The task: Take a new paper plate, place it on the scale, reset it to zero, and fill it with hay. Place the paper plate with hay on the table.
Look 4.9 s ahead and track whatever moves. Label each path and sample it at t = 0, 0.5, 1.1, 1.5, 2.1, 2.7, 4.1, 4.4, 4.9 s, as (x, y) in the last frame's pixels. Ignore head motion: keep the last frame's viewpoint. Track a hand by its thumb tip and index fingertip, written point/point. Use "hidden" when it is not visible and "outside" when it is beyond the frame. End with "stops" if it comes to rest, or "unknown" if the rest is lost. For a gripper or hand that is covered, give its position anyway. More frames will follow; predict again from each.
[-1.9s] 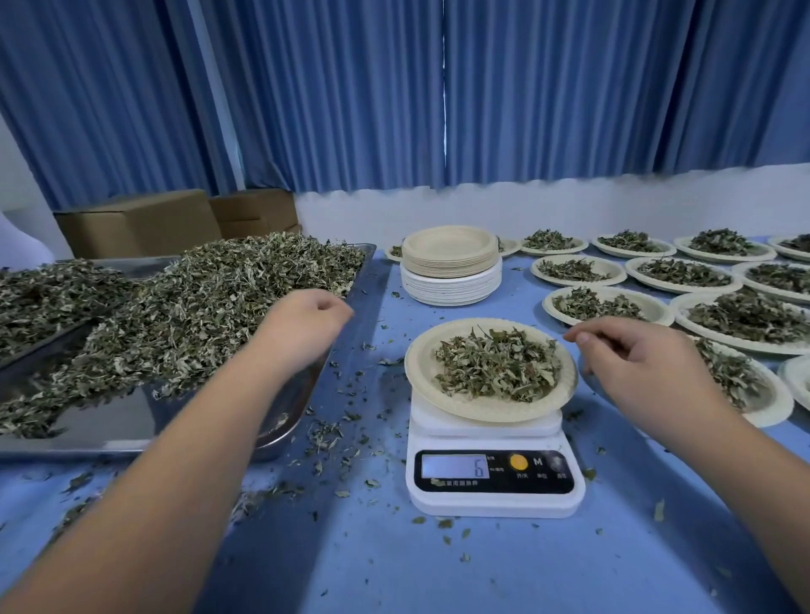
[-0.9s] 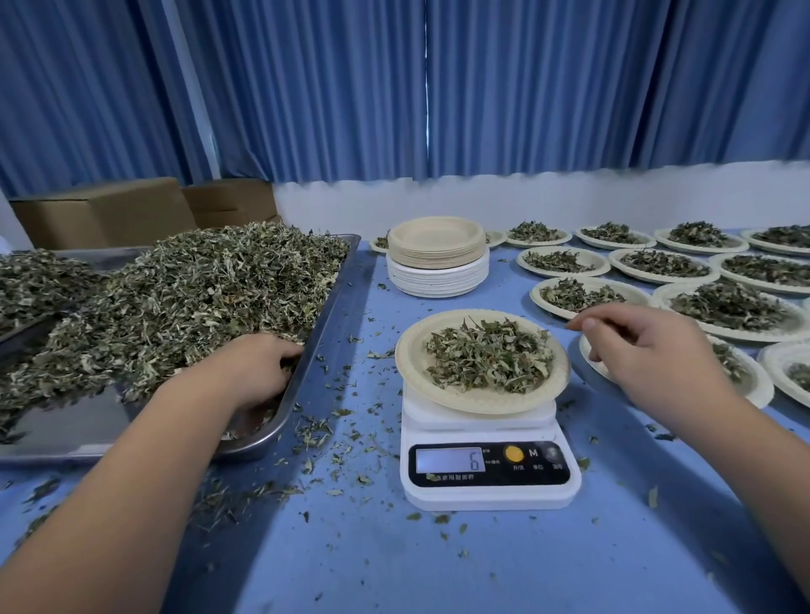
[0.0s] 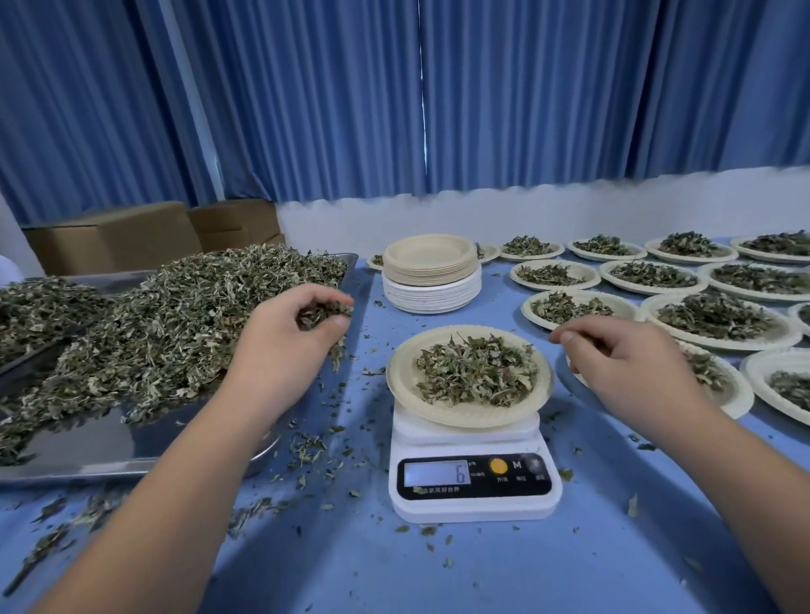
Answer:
paper plate with hay: (470, 375) (470, 375) (470, 375) (470, 375) (470, 375) (471, 374) outside outside outside
handful of hay: (324, 317) (472, 340) hidden hidden hidden hidden hidden hidden hidden
left hand: (345, 312)/(354, 302) (479, 290)/(484, 287) (373, 335)/(383, 332) (381, 335)/(387, 337) (380, 335)/(382, 357) (381, 338)/(366, 386) outside outside outside
right hand: (566, 333)/(550, 349) (569, 329)/(556, 346) (572, 339)/(557, 338) (561, 350)/(556, 346) (557, 356)/(551, 357) (553, 364)/(545, 372) outside outside outside

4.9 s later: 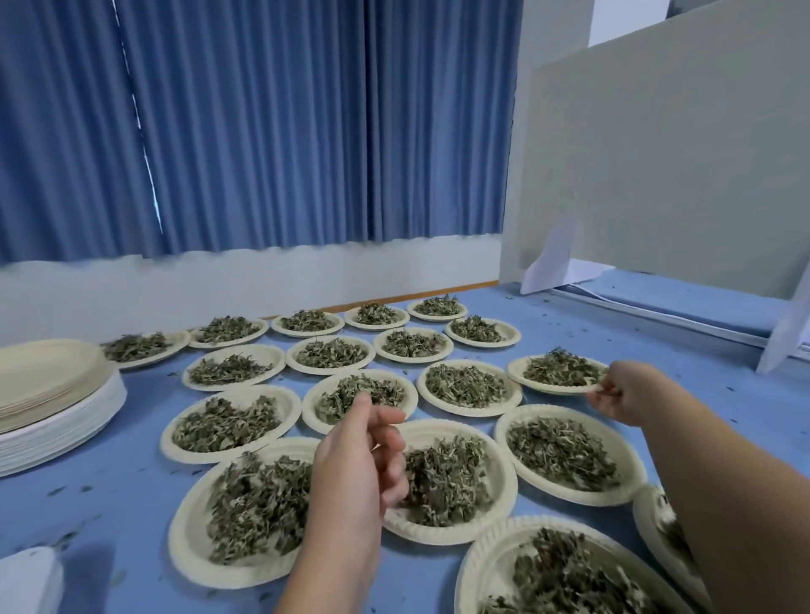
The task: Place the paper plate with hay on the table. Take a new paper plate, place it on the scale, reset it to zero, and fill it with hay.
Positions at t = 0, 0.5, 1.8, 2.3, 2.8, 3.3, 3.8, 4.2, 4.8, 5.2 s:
beige paper plate: (32, 372) (32, 372) (32, 372) (32, 372) (3, 381) outside outside outside outside outside
left hand: (366, 395)/(402, 417) (364, 395)/(398, 414) outside outside outside outside outside outside outside outside
right hand: (605, 388)/(600, 384) (591, 389)/(589, 378) (66, 420)/(62, 426) outside outside outside outside outside outside outside

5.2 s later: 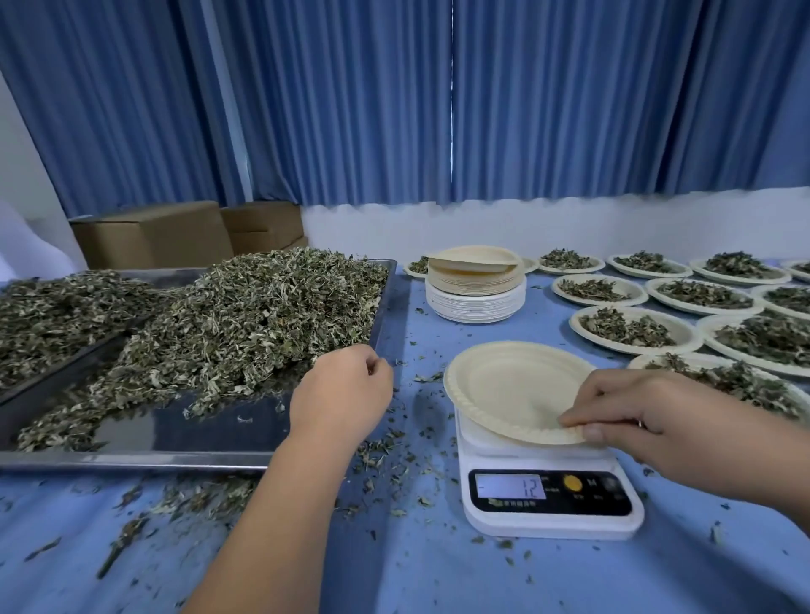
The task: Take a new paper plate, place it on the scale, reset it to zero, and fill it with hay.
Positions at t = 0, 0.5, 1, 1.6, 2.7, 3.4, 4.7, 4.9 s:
handful of hay: hidden hidden hidden hidden hidden (315, 403) (513, 390) (513, 390)
left hand: (373, 355)/(374, 380) (275, 357)/(265, 361) (282, 336)/(257, 333) (321, 375)/(312, 366) (368, 400)/(348, 422) (349, 388)/(335, 415) (558, 317)/(557, 328) (439, 291)/(440, 294)
right hand: (576, 428)/(548, 422) (601, 355)/(589, 367) (609, 339)/(595, 361) (607, 383)/(645, 424) (638, 443)/(644, 459) (638, 427)/(626, 444) (641, 386)/(628, 397) (636, 381)/(623, 393)

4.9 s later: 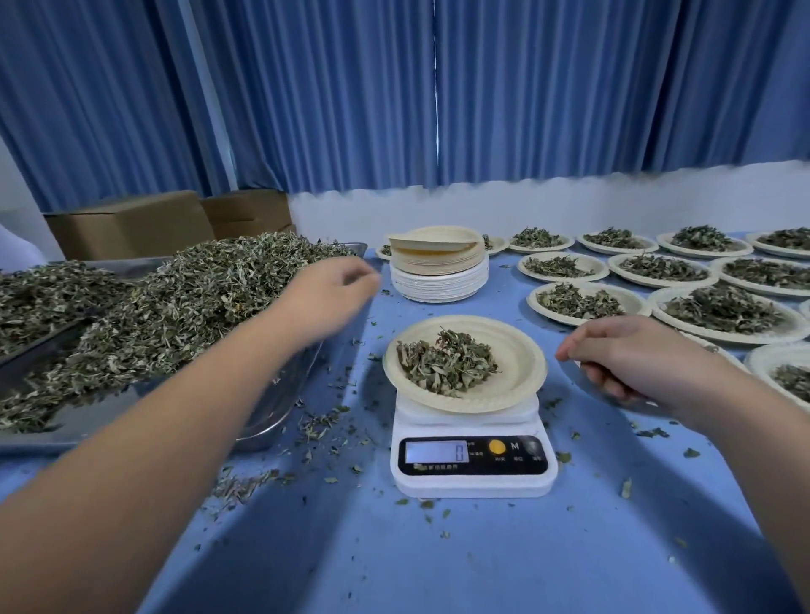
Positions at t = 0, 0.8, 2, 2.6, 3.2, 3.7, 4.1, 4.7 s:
handful of hay: hidden hidden hidden (448, 291) (460, 335) hidden hidden hidden
left hand: (381, 271)/(385, 274) (311, 359)/(316, 332) (288, 403)/(247, 433) (468, 261)/(453, 302) (350, 284)/(360, 288) (322, 341)/(335, 307) (309, 338)/(324, 329) (384, 308)/(389, 298)
right hand: (569, 352)/(556, 364) (563, 360)/(552, 375) (567, 354)/(554, 368) (562, 354)/(552, 371) (574, 335)/(559, 347) (568, 327)/(549, 331) (569, 331)/(554, 343) (551, 346)/(548, 365)

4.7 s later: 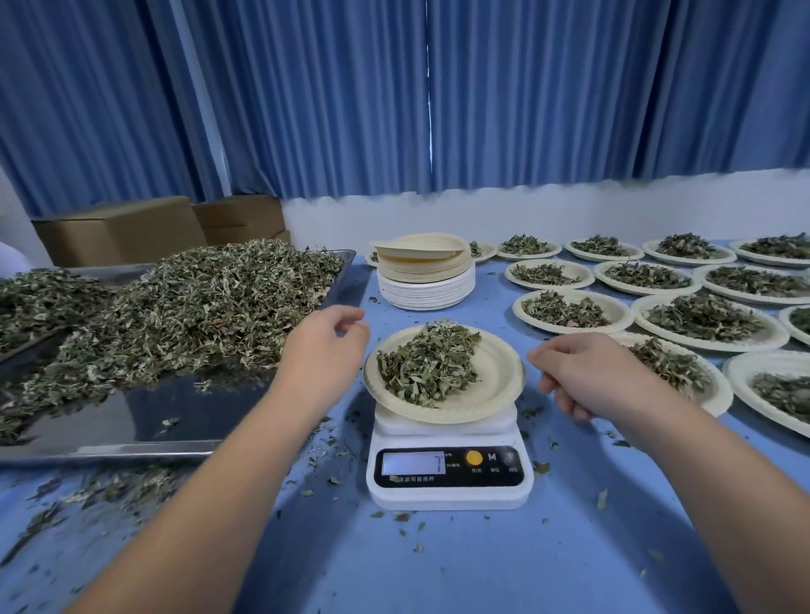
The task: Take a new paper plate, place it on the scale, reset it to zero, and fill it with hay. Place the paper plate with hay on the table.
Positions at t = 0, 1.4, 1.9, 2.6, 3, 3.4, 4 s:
beige paper plate: (444, 372) outside outside outside outside outside hidden
left hand: (362, 316)/(369, 306) outside outside outside outside (478, 276)/(514, 297) (292, 345)/(297, 366)
right hand: (530, 354)/(528, 373) outside outside outside outside (766, 278)/(749, 283) (436, 255)/(440, 235)

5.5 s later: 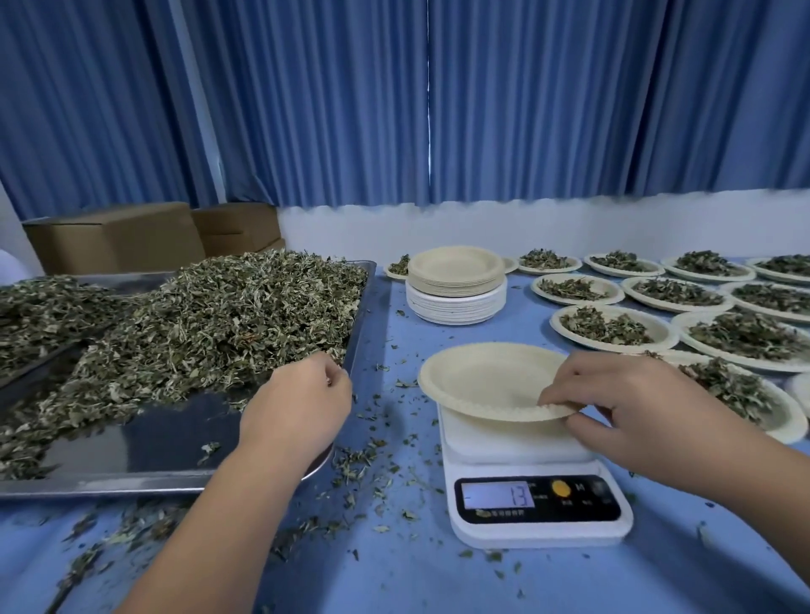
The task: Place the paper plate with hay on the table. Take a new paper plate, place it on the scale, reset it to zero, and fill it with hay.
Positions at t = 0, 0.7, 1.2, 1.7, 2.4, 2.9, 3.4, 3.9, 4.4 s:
beige paper plate: (499, 380) (512, 397) stops
left hand: (333, 367)/(342, 376) (331, 369)/(342, 379) (341, 379)/(344, 390) (325, 313)/(330, 330) (357, 303)/(341, 332) (338, 297)/(322, 310) (359, 352)/(344, 356) (346, 418)/(321, 437) (336, 414)/(313, 447)
right hand: (562, 425)/(534, 417) (610, 377)/(576, 379) (618, 379)/(586, 381) (621, 370)/(594, 372) (615, 369)/(591, 372) (613, 372)/(590, 377) stops

